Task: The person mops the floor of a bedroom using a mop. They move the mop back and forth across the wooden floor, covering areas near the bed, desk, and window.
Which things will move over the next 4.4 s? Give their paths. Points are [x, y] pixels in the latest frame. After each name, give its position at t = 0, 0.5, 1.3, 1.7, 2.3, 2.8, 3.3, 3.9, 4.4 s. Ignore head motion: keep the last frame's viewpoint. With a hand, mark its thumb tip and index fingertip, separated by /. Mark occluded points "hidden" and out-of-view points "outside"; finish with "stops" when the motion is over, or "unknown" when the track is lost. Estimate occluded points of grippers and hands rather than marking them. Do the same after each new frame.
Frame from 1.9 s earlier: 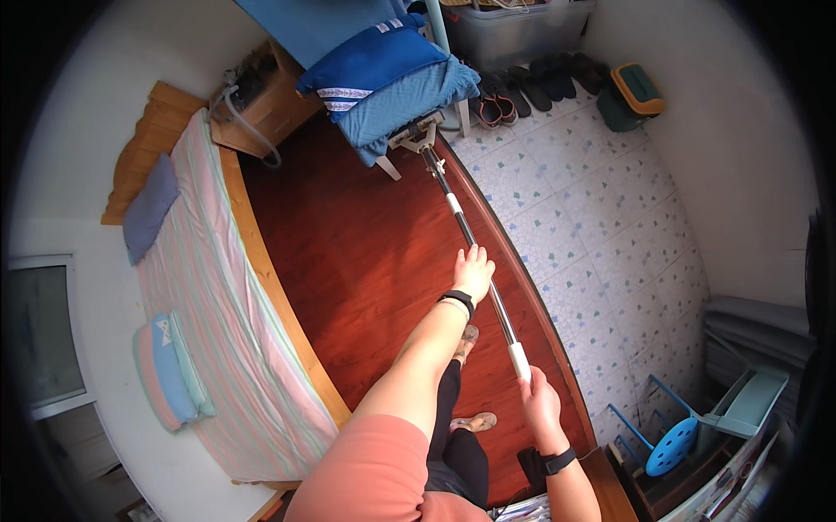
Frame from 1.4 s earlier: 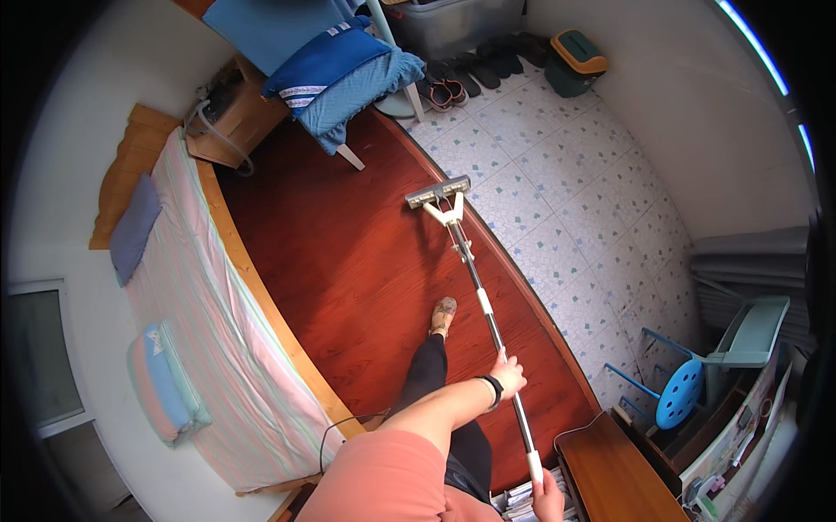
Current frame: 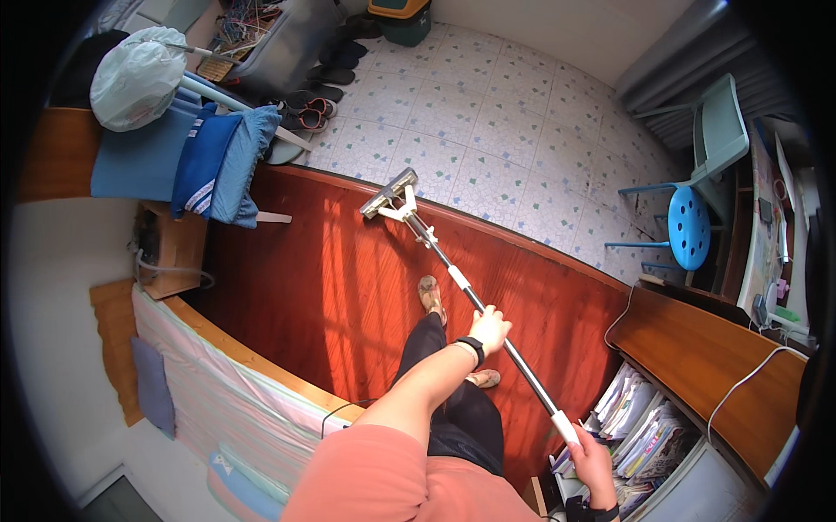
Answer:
sponge mop with silver and white handle: [458, 277] [540, 397] [530, 346] [580, 198] [558, 374] [628, 220] [616, 129] [538, 350] [633, 147]
left hand: [502, 335]/[503, 333] [534, 461]/[538, 458] [517, 409]/[516, 407] [549, 280]/[568, 262] [514, 474]/[523, 463] [579, 323]/[599, 306] [553, 253]/[562, 226] [509, 434]/[510, 430] [583, 236]/[603, 222]
right hand: [571, 447]/[575, 429] outside [503, 511]/[512, 500] [550, 345]/[550, 333] [505, 519]/[514, 509] [599, 375]/[601, 361] [606, 255]/[606, 245] [506, 521]/[511, 510] [626, 273]/[617, 286]

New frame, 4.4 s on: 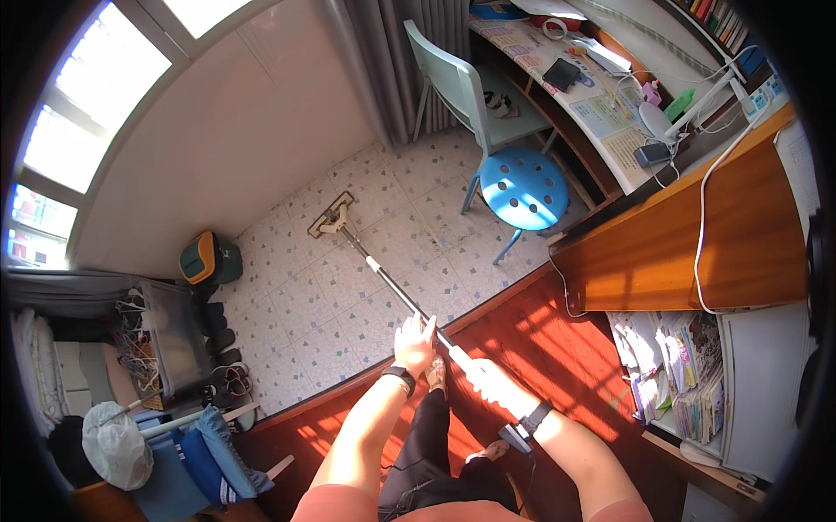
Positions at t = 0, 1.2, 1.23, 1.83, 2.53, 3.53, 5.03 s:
sponge mop with silver and white handle: [374, 264] [540, 469] [543, 474] [604, 400] [623, 492] [539, 446] [590, 432]
left hand: [429, 344]/[432, 317] outside/[551, 513] outside/[550, 517] [581, 437]/[584, 431] outside [543, 451]/[541, 439] [586, 435]/[582, 433]
right hand: [466, 361]/[470, 376] outside outside outside/[618, 512] outside [629, 502]/[629, 490] [661, 492]/[659, 485]

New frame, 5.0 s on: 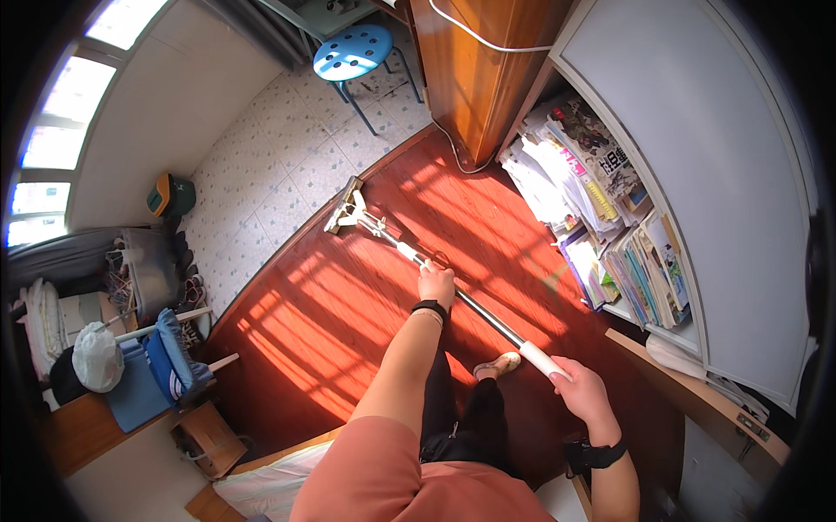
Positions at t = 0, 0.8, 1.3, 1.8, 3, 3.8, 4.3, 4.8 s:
sponge mop with silver and white handle: [408, 252] [581, 404] [567, 358] [543, 325] [661, 501] [526, 454] [566, 420] [496, 382]
left hand: [446, 279]/[444, 279] [580, 453]/[583, 447] [562, 395]/[562, 390] [532, 360]/[533, 351] [657, 512]/[662, 507] [548, 436]/[548, 432] [609, 443]/[608, 439] [558, 412]/[557, 411]
right hand: [554, 377]/[553, 363] outside [625, 508]/[629, 492] [610, 465]/[614, 447] unknown

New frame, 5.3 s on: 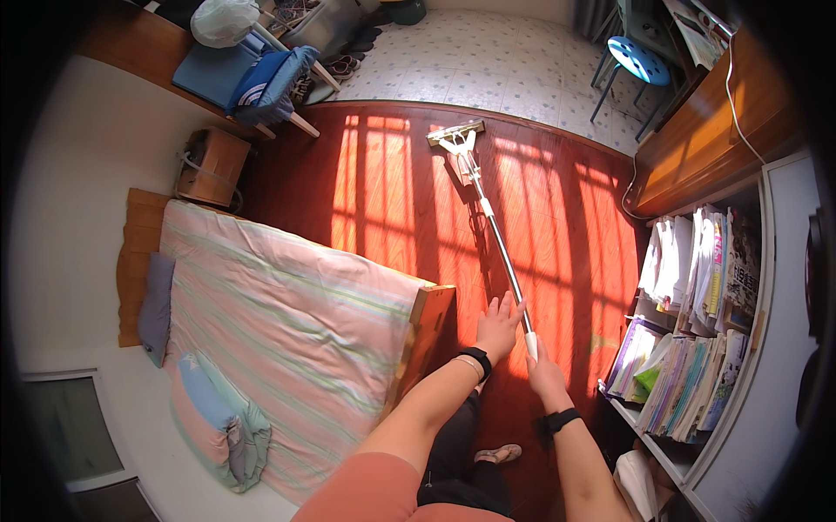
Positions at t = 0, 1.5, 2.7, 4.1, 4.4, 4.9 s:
sponge mop with silver and white handle: [487, 207] [440, 208] [430, 138] [549, 216] [557, 345] [583, 274]
left hand: [512, 331]/[522, 305] [475, 285]/[477, 280] [466, 204]/[466, 198] [550, 306]/[549, 307] [542, 444]/[540, 442] [568, 369]/[563, 369]
right hand: [529, 361]/[542, 339] [495, 356]/[506, 335] [505, 261]/[508, 247] [552, 400]/[551, 389] outside/[529, 516] [558, 456]/[551, 459]

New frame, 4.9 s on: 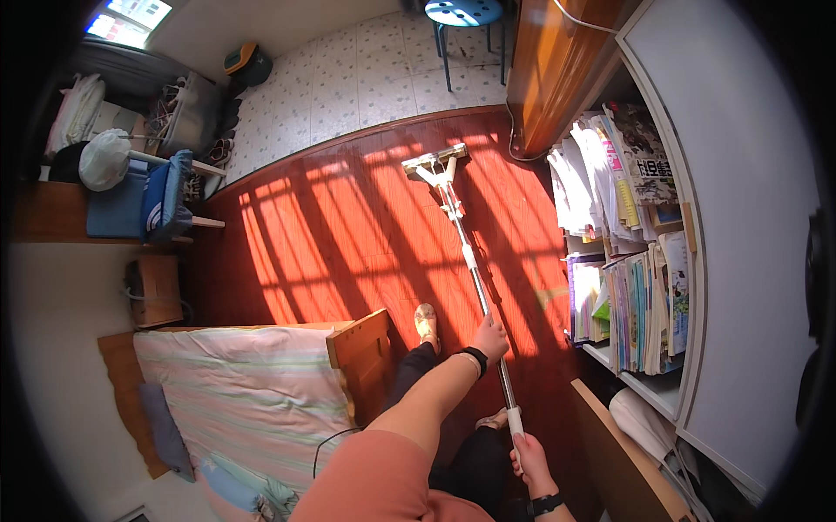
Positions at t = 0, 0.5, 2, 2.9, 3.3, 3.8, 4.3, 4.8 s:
sponge mop with silver and white handle: [469, 256] [479, 332] [353, 282] [458, 368] [514, 435] [407, 293] [496, 457] [507, 339]
left hand: [498, 349]/[495, 351] [509, 424]/[506, 422] [426, 328]/[427, 328] [527, 428]/[530, 423] [544, 507]/[550, 502] [443, 368]/[446, 351] outside [500, 426]/[498, 424]
right hand: [517, 438]/[512, 442] [531, 502]/[530, 493] [498, 389]/[504, 380] [586, 488]/[592, 477] outside [467, 438]/[465, 431] outside [501, 492]/[493, 493]

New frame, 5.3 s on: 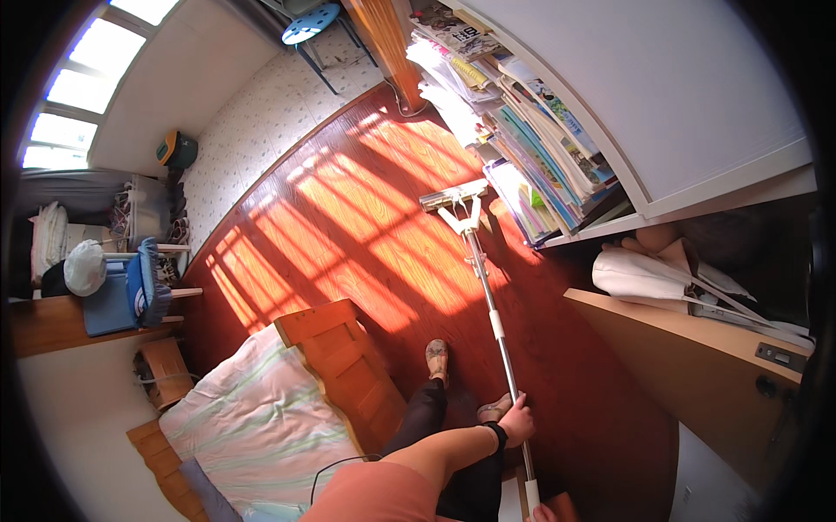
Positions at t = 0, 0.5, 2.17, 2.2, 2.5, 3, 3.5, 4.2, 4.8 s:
sponge mop with silver and white handle: [496, 324] [453, 194] [465, 237] [460, 222] [472, 270] [459, 213] [463, 217] [521, 368] [450, 279]
left hand: [521, 429]/[519, 428] [491, 285]/[491, 282] [504, 344]/[503, 342] [498, 321]/[499, 316] [502, 369]/[502, 365] [495, 308]/[497, 300] [497, 306]/[500, 299] [541, 465]/[540, 462] [488, 371]/[487, 365]
right hand: [538, 505]/[531, 501] [528, 374]/[520, 371] [539, 436]/[530, 429] [537, 414]/[528, 407] [529, 458]/[521, 451] [532, 400]/[521, 401] [530, 407]/[522, 407] outside [515, 468]/[508, 469]

